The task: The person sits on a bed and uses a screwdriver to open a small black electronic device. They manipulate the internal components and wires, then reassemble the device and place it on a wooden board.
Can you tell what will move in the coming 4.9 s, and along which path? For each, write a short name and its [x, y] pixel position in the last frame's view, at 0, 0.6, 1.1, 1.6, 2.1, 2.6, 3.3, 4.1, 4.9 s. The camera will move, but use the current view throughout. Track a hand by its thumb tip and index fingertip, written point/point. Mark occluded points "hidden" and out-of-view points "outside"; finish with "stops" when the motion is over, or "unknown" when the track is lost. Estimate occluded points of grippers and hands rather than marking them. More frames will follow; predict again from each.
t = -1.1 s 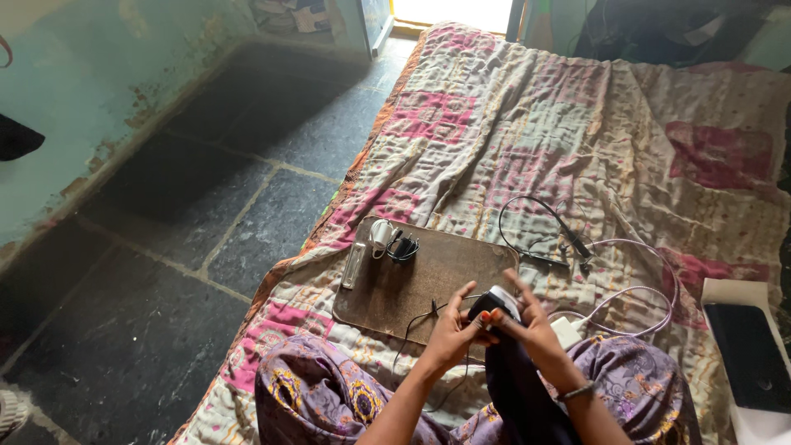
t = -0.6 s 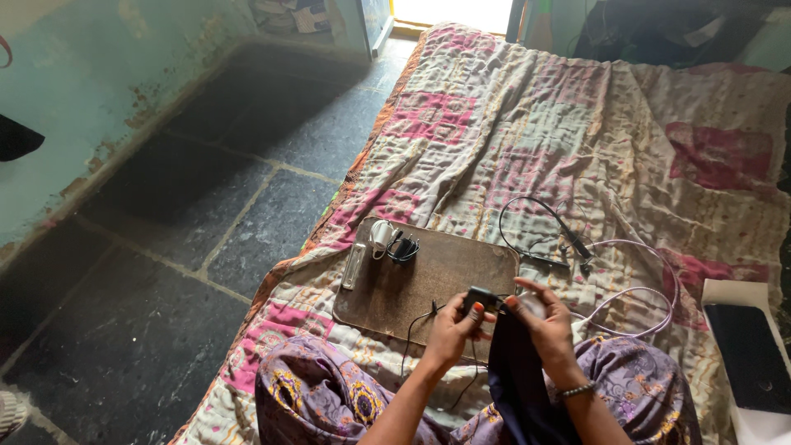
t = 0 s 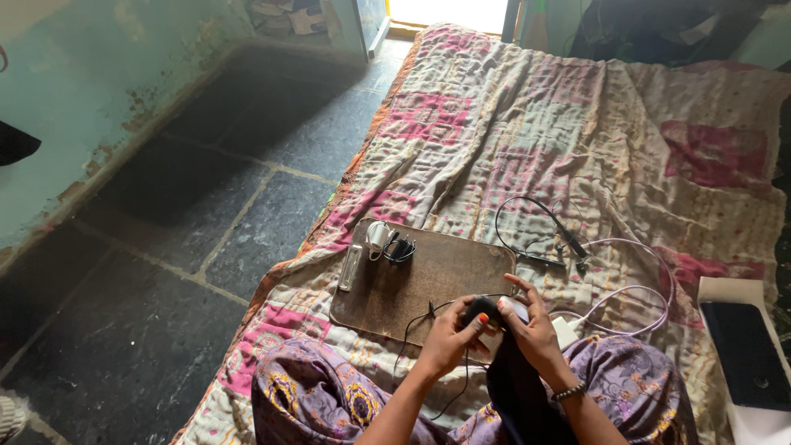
black charger with thin cable: [480, 309] [457, 296] [478, 301] [471, 296] [477, 297] [475, 296] [475, 298] [369, 275] [459, 306]
dark navy cloth with white edge: [514, 373] [508, 387] [511, 369] [511, 364] [514, 368] [507, 374] [510, 374] [530, 376] [517, 385]
left hand: [485, 318]/[485, 303] [458, 295]/[464, 292] [479, 305]/[480, 293] [469, 299]/[474, 292] [482, 309]/[476, 305] [479, 308]/[470, 298] [479, 312]/[469, 299] [365, 277]/[340, 274] [482, 311]/[484, 312]
right hand: [501, 306]/[507, 278] [473, 328]/[472, 291] [502, 305]/[508, 279] [517, 297]/[518, 282] [504, 306]/[514, 275] [484, 316]/[493, 279] [486, 321]/[517, 268] [515, 313]/[517, 274] [486, 326]/[493, 277]

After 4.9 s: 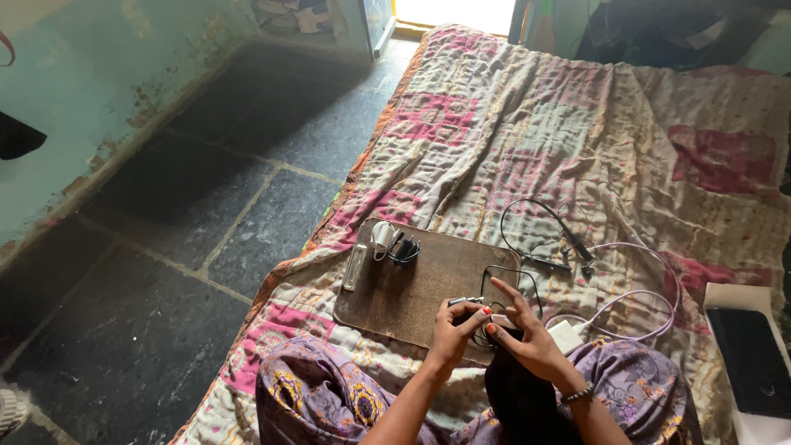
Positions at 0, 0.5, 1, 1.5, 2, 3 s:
black charger with thin cable: [461, 308] [423, 300] [461, 313] [406, 291] [461, 313] [422, 297]
left hand: [484, 313]/[485, 315] [423, 278]/[431, 283] [487, 315]/[492, 313] [424, 280]/[428, 274] [487, 319]/[486, 313] [435, 289]/[435, 283]
right hand: [488, 328]/[495, 279] [507, 319]/[516, 272] [488, 330]/[504, 276] [492, 330]/[505, 276] [490, 332]/[505, 277] [490, 335]/[497, 285]

